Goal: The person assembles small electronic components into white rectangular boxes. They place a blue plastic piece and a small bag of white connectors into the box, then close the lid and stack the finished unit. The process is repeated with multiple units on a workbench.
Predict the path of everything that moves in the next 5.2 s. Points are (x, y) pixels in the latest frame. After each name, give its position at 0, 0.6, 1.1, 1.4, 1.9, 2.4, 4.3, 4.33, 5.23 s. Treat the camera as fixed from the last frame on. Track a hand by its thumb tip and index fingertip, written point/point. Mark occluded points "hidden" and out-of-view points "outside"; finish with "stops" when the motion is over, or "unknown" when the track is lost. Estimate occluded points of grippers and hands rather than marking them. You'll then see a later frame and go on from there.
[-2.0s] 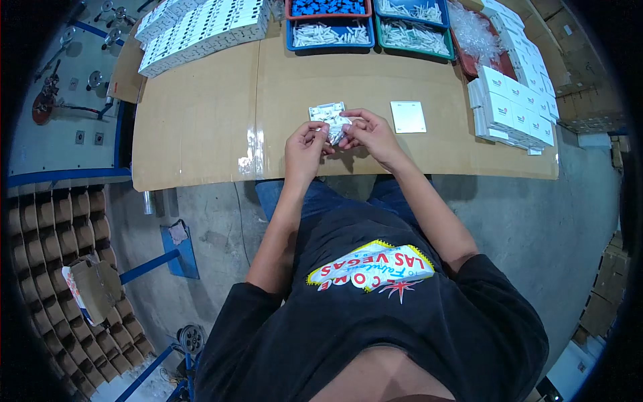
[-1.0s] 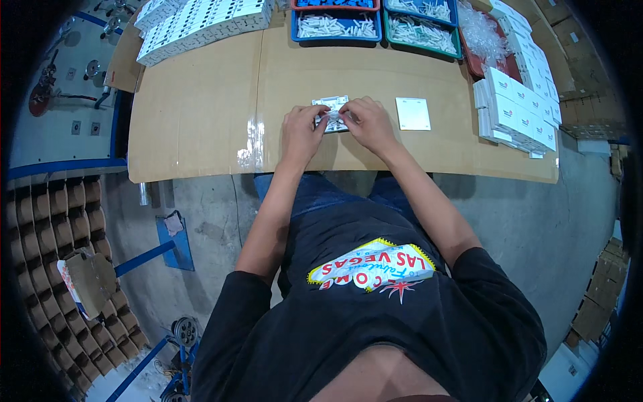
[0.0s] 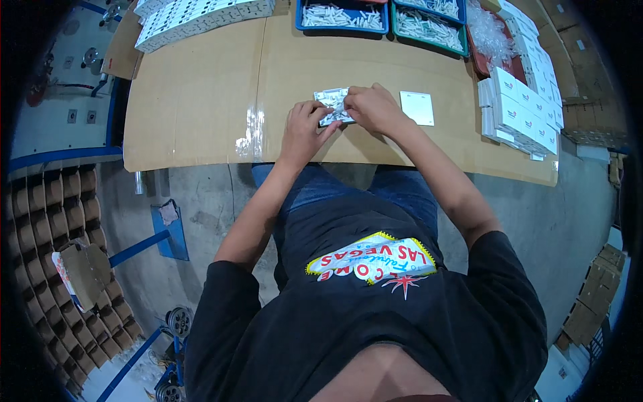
small blue plastic piece: hidden hidden hidden hidden outside (375, 27) (320, 93) stops
left hand: (337, 124)/(331, 110) (341, 126)/(325, 96) (344, 132)/(312, 94) (346, 129)/(316, 96) (348, 129)/(318, 96) (343, 126)/(313, 92) stops
right hand: (351, 110)/(352, 109) (352, 111)/(354, 104) outside outside outside (387, 28)/(381, 25) (328, 104)/(323, 92) (329, 105)/(323, 93) (425, 136)/(419, 110)

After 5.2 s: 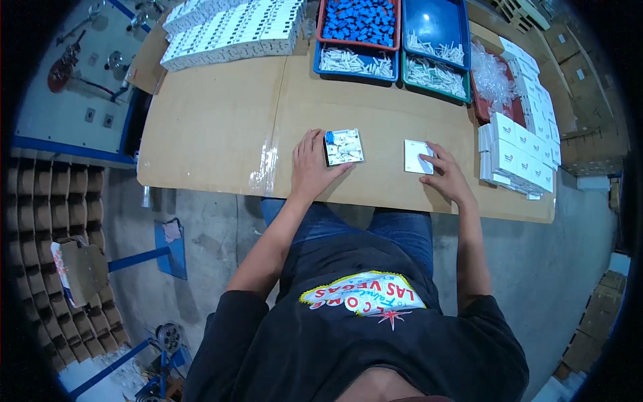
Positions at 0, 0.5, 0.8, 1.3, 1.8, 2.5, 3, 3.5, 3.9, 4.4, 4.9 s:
small clear bag of white connectors: (345, 148) (324, 170) (337, 178) (347, 182) (350, 184) hidden hidden hidden hidden hidden hidden
white square plastic box base: (344, 147) (325, 173) (338, 177) (347, 182) (349, 185) (344, 182) (343, 182) (340, 184) (338, 183) (355, 166) (362, 175)
white square plastic lid: (418, 157) (429, 132) (415, 160) (399, 167) (364, 172) (358, 186) (356, 186) (352, 188) (351, 188) (358, 164) (363, 188)
small blue plastic piece: (330, 138) (329, 156) (352, 165) (360, 171) hidden hidden hidden hidden hidden hidden hidden
left hand: (348, 165)/(324, 132) (308, 170)/(326, 147) (315, 169)/(343, 151) (328, 166)/(353, 158) (330, 165)/(356, 164) (333, 166)/(356, 165) (330, 168)/(353, 164) (330, 174)/(351, 170) (327, 172)/(352, 167) (352, 174)/(341, 145) (352, 188)/(349, 168)
right hand: (425, 181)/(421, 155) (432, 138)/(431, 136) (424, 134)/(407, 136) (414, 142)/(368, 148) (362, 187)/(359, 156) (349, 207)/(350, 167) (349, 207)/(346, 169) (348, 212)/(340, 178) (347, 214)/(338, 177) (365, 175)/(368, 152) (368, 196)/(367, 173)

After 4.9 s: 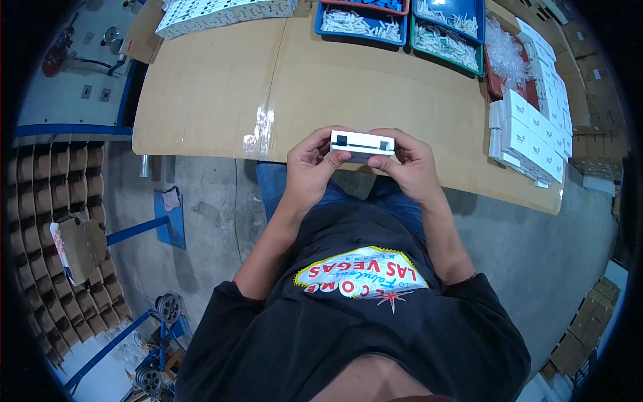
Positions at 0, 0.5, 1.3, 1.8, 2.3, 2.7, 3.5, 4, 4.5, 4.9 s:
white square plastic box base: (362, 139) (360, 136) (349, 130) (373, 108) outside outside outside outside hidden hidden
white square plastic lid: (362, 152) (360, 148) (351, 139) (369, 111) outside outside outside outside hidden hidden
left hand: (349, 152)/(348, 130) (347, 149)/(347, 133) (349, 137)/(342, 122) (328, 113)/(330, 100) (268, 93)/(260, 80) (267, 94)/(260, 81) (265, 95)/(260, 81) (264, 95)/(259, 81) (275, 94)/(269, 78) (317, 138)/(315, 119)
right hand: (368, 161)/(367, 137) (366, 155)/(365, 140) (366, 132)/(368, 120) (379, 125)/(378, 100) outside outside outside (313, 18)/(314, 15) (443, 142)/(441, 140) (507, 149)/(509, 144)

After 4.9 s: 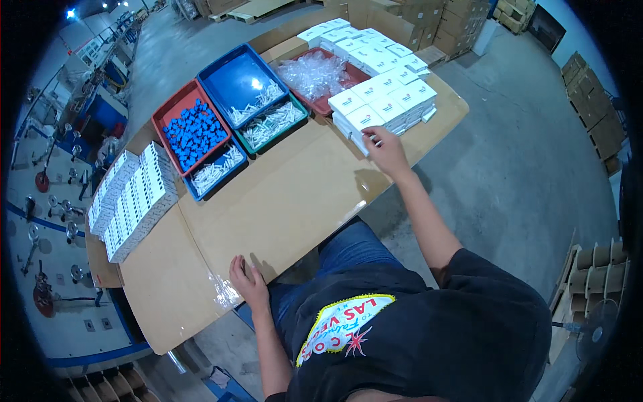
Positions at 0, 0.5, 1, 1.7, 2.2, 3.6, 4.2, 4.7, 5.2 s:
white plastic box with logo lid: hidden hidden (382, 62) (353, 76) (287, 223) (266, 242) (261, 236) (252, 238) (251, 241)
left hand: (255, 266)/(243, 257) (272, 254)/(262, 243) (275, 252)/(266, 242) (275, 242)/(262, 231) (273, 217)/(294, 208) (255, 238)/(270, 227) (249, 235)/(251, 221) (251, 244)/(237, 229) (254, 250)/(238, 233)
right hand: (365, 139)/(364, 133) (387, 76)/(391, 70) (372, 73)/(381, 57) (357, 100)/(359, 55) (297, 245)/(275, 210) (274, 247)/(260, 228) (265, 247)/(253, 220) (263, 254)/(249, 228) (267, 249)/(251, 232)

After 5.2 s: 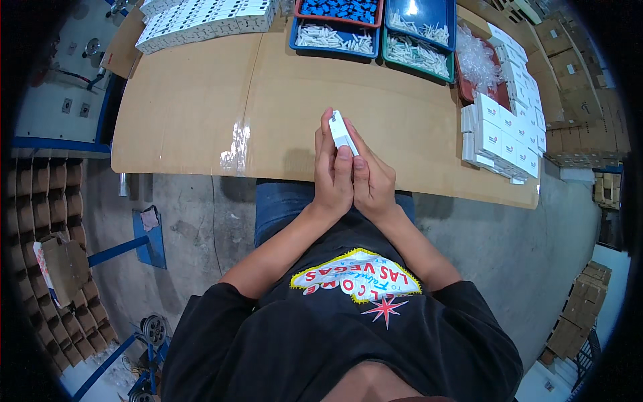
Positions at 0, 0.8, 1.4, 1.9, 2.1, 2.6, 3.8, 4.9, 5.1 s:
white plastic box with logo lid: (343, 135) (337, 140) (344, 141) (339, 149) (340, 159) (318, 136) (328, 142) (338, 155) (335, 156)
left hand: (342, 147)/(330, 113) (335, 147)/(324, 108) (350, 158)/(330, 106) (352, 174)/(330, 116) (350, 185)/(332, 125) (282, 127)/(314, 102) (301, 131)/(325, 112) (320, 140)/(351, 143) (321, 141)/(350, 143)
right hand: (353, 157)/(352, 126) (354, 156)/(350, 124) (348, 154)/(343, 129) (346, 151)/(334, 137) (353, 163)/(337, 147) (340, 168)/(338, 130) (338, 181)/(342, 141) (339, 174)/(340, 141) (341, 171)/(339, 142)

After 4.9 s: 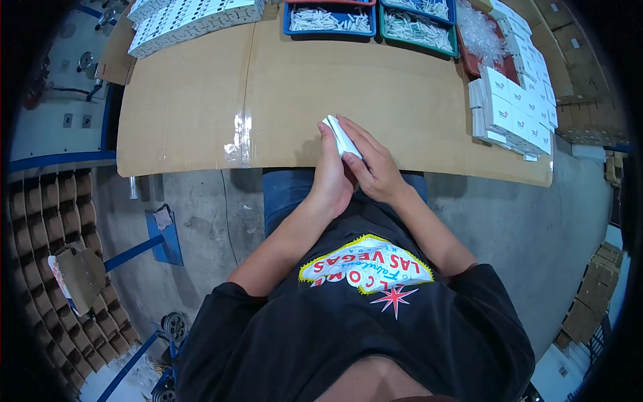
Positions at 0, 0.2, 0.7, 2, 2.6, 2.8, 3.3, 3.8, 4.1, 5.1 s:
white plastic box with logo lid: (342, 139) (339, 139) (345, 131) (342, 133) (340, 130) (338, 131) (339, 134) (345, 135) (362, 135) (350, 135)
left hand: (322, 124)/(355, 125) (322, 126)/(353, 125) (331, 123)/(359, 127) (321, 115)/(352, 124) (329, 117)/(352, 121) (326, 118)/(349, 122) (324, 122)/(347, 126) (334, 122)/(344, 119) (367, 164)/(349, 103) (337, 126)/(361, 126)
right hand: (344, 158)/(343, 124) (346, 155)/(342, 125) (364, 140)/(345, 118) (355, 157)/(347, 123) (348, 152)/(350, 122) (350, 148)/(348, 121) (352, 148)/(347, 123) (375, 123)/(358, 117) (372, 122)/(358, 112) (350, 156)/(350, 114)

